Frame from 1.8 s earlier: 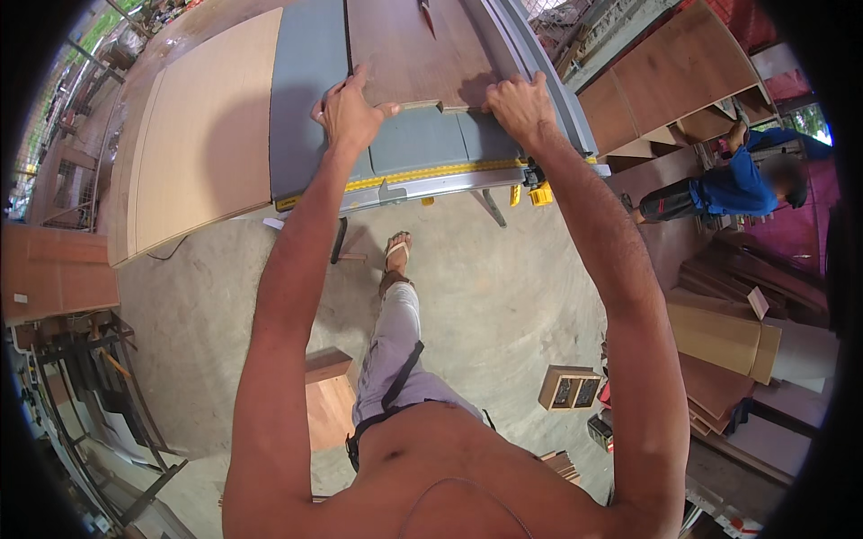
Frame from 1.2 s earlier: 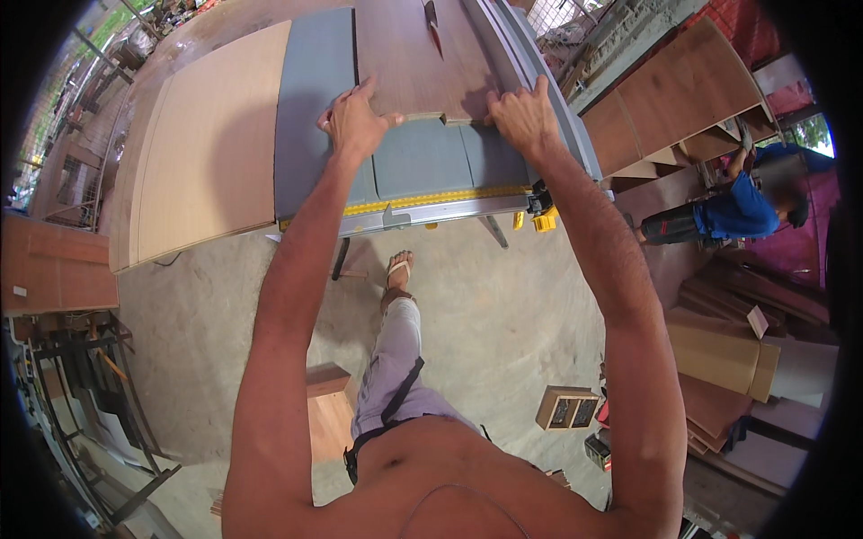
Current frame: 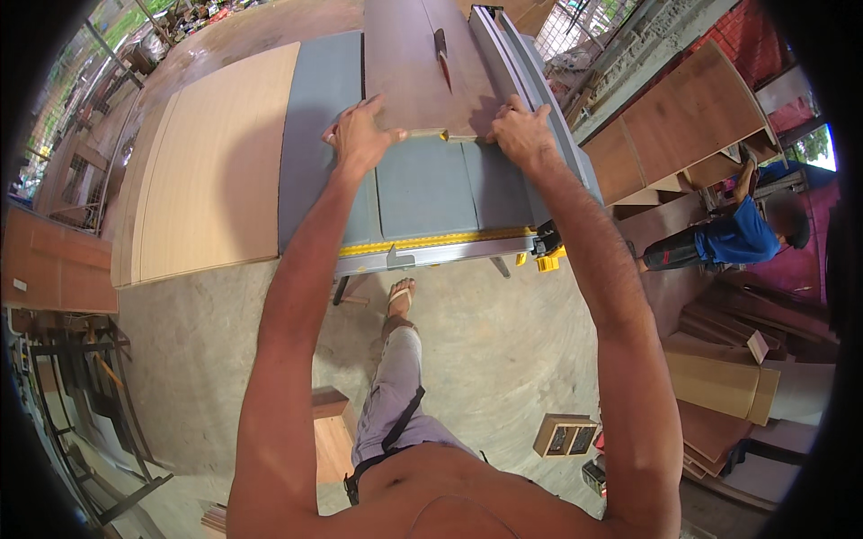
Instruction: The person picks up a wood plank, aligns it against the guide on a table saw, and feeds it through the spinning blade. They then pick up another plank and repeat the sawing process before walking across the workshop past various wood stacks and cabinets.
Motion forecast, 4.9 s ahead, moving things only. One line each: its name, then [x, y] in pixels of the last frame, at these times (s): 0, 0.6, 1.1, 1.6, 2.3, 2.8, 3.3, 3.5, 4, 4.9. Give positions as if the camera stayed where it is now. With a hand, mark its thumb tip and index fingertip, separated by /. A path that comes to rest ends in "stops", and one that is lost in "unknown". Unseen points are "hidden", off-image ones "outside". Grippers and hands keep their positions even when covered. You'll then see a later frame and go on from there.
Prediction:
wide brown wood plank: [418, 65] [414, 59] [414, 56] [414, 48] [414, 47] [410, 44] [411, 45] [409, 44] [408, 46] [407, 38]
left hand: [403, 136]/[381, 99] [400, 125]/[394, 100] [401, 118]/[397, 97] [402, 114]/[398, 92] [402, 107]/[400, 87] [404, 107]/[401, 87] [404, 103]/[401, 83] [406, 101]/[403, 83] [406, 99]/[398, 81] [405, 94]/[402, 77]
right hand: [497, 136]/[500, 134] [493, 125]/[500, 122] [487, 119]/[496, 113] [486, 116]/[496, 109] [486, 112]/[495, 105] [488, 108]/[495, 101] [488, 106]/[497, 99] [489, 104]/[499, 97] [487, 102]/[498, 98] [482, 85]/[486, 74]

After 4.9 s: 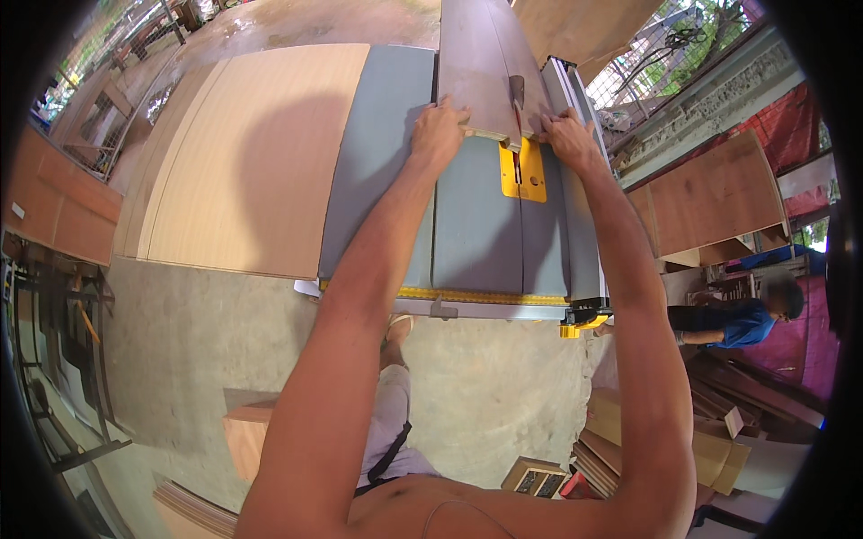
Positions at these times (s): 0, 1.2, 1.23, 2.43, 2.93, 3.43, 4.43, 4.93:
wide brown wood plank: [479, 70] [456, 55] [447, 66] [393, 145] stops
narrow brown wood strip: hidden [515, 72] [514, 73] [696, 418] [529, 325] [308, 197] [178, 247] [173, 253]
left hand: [468, 129]/[469, 111] [386, 82]/[409, 68] [378, 92]/[401, 78] [506, 253]/[516, 244] [537, 189]/[534, 185] [296, 155]/[304, 133] [168, 339]/[148, 319] [282, 374]/[263, 342]
right hand: [541, 137]/[547, 126] [561, 98]/[558, 94] [562, 99]/[560, 95] unknown

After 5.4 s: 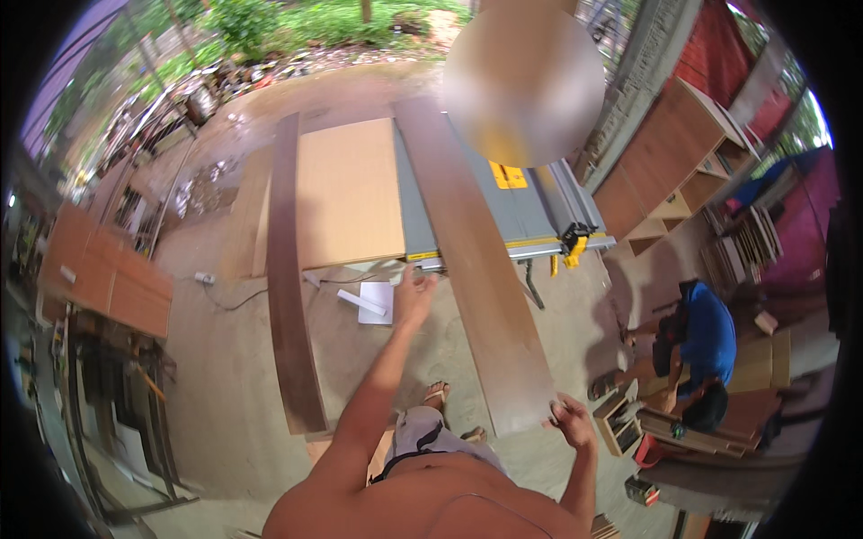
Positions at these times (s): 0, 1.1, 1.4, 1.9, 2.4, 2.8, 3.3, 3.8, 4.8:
wide brown wood plank: [471, 256] [533, 381] [556, 405] [564, 388] [569, 377] [570, 374] [569, 368] [568, 359] [561, 339]
left hand: [437, 279]/[413, 265] [502, 331]/[476, 319] [525, 353]/[495, 330] [539, 332]/[509, 306] [548, 326]/[514, 300] [548, 326]/[514, 301] [546, 320]/[512, 296] [544, 310]/[511, 284] [541, 292]/[507, 268]
right hand: [554, 405]/[549, 396] [614, 497]/[612, 485] [597, 528]/[602, 519] [586, 527]/[596, 512] [593, 519]/[603, 504] [593, 519]/[603, 505] [592, 517]/[602, 503] [594, 508]/[603, 494] [594, 496]/[606, 482]

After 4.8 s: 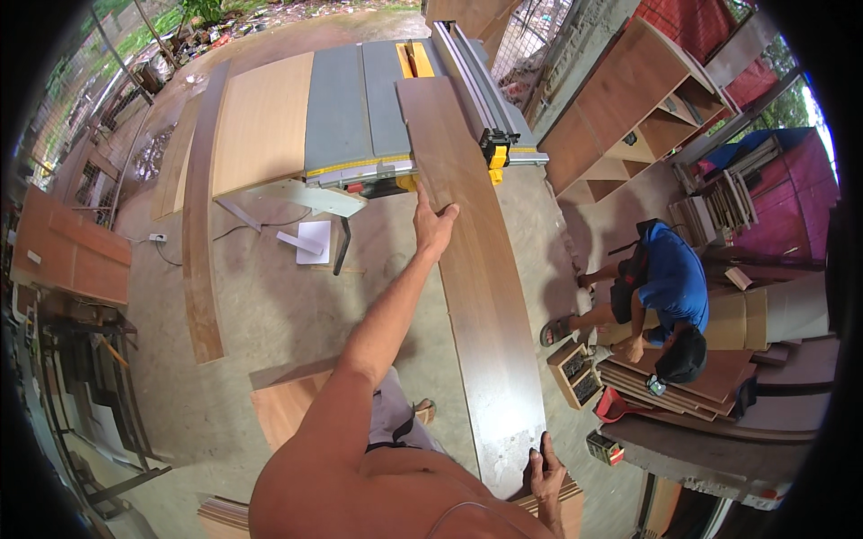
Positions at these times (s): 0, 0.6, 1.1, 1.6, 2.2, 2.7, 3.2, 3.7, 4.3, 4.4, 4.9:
wide brown wood plank: [473, 256] [472, 246] [469, 238] [466, 227] [464, 212] [460, 198] [455, 187] [458, 190] [456, 186] [456, 183] [452, 168]
left hand: [455, 209]/[419, 185] [453, 197]/[414, 175] [450, 185]/[412, 161] [445, 169]/[411, 152] [432, 154]/[409, 127] [428, 142]/[405, 114] [426, 129]/[401, 104] [443, 206]/[428, 172] [439, 198]/[424, 166] [438, 195]/[423, 163] [435, 181]/[419, 147]
right hand: [534, 452]/[550, 436] [533, 442]/[544, 426] [535, 426]/[545, 409] [533, 408]/[545, 389] [530, 384]/[541, 365] [526, 366]/[539, 347] [523, 344]/[534, 328] [522, 336]/[531, 318] [518, 321]/[526, 303] [517, 317]/[525, 299] [514, 297]/[521, 282]

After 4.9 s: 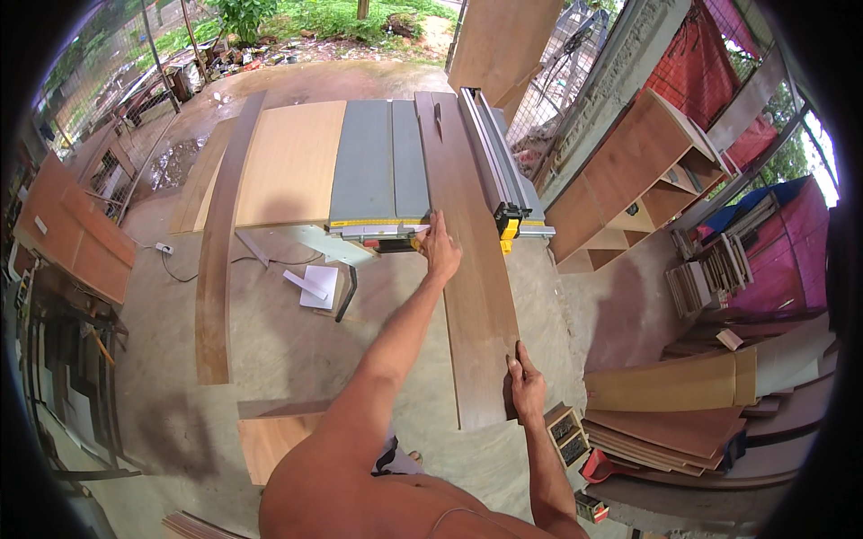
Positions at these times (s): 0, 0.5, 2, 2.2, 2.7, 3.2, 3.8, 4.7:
wide brown wood plank: [467, 236] [464, 223] [460, 210] [460, 214] [460, 213] [462, 213] [460, 194] [453, 173]
left hand: [448, 245]/[437, 212] [446, 226]/[434, 192] [449, 270]/[434, 250] [452, 270]/[437, 252] [463, 291]/[439, 256] [456, 358]/[443, 289] [448, 329]/[440, 264] [445, 293]/[435, 229]
right hand: [513, 361]/[521, 347] [510, 336]/[517, 324] [500, 297]/[509, 283] [490, 320]/[505, 294] [485, 355]/[489, 314] [483, 352]/[489, 311] [478, 327]/[483, 285] [475, 289]/[478, 253]

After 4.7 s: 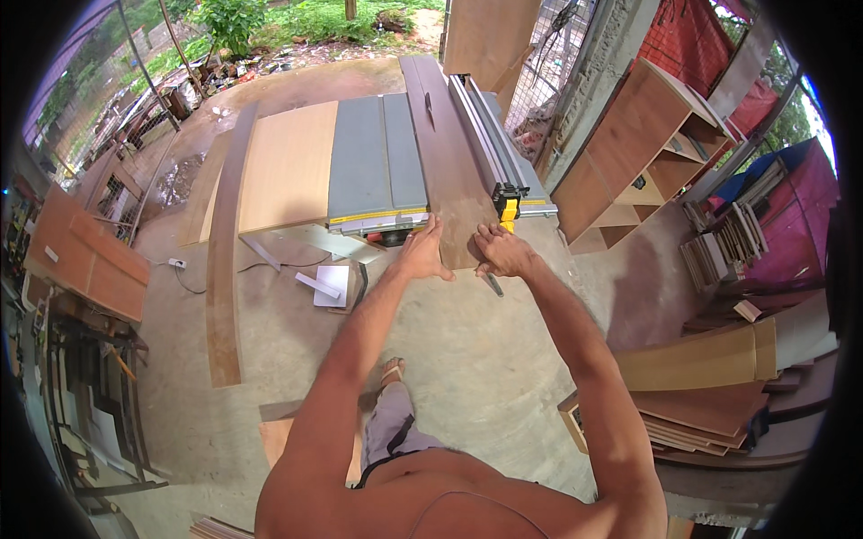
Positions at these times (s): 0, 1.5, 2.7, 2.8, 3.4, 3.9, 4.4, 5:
wide brown wood plank: [446, 159] [436, 127] [435, 129] [432, 124] [432, 116] [429, 109] [428, 106] [425, 102]
left hand: [449, 280]/[434, 217] [437, 227]/[427, 174] [442, 221]/[428, 167] [443, 217]/[425, 170] [434, 202]/[420, 174] [430, 190]/[415, 161] [429, 177]/[424, 155] [428, 170]/[421, 147]
right hand: [480, 274]/[480, 237] [469, 220]/[470, 189] [487, 214]/[483, 184] [481, 209]/[479, 180] [477, 200]/[476, 179] [473, 187]/[475, 173] [470, 176]/[473, 163] [468, 166]/[471, 153]

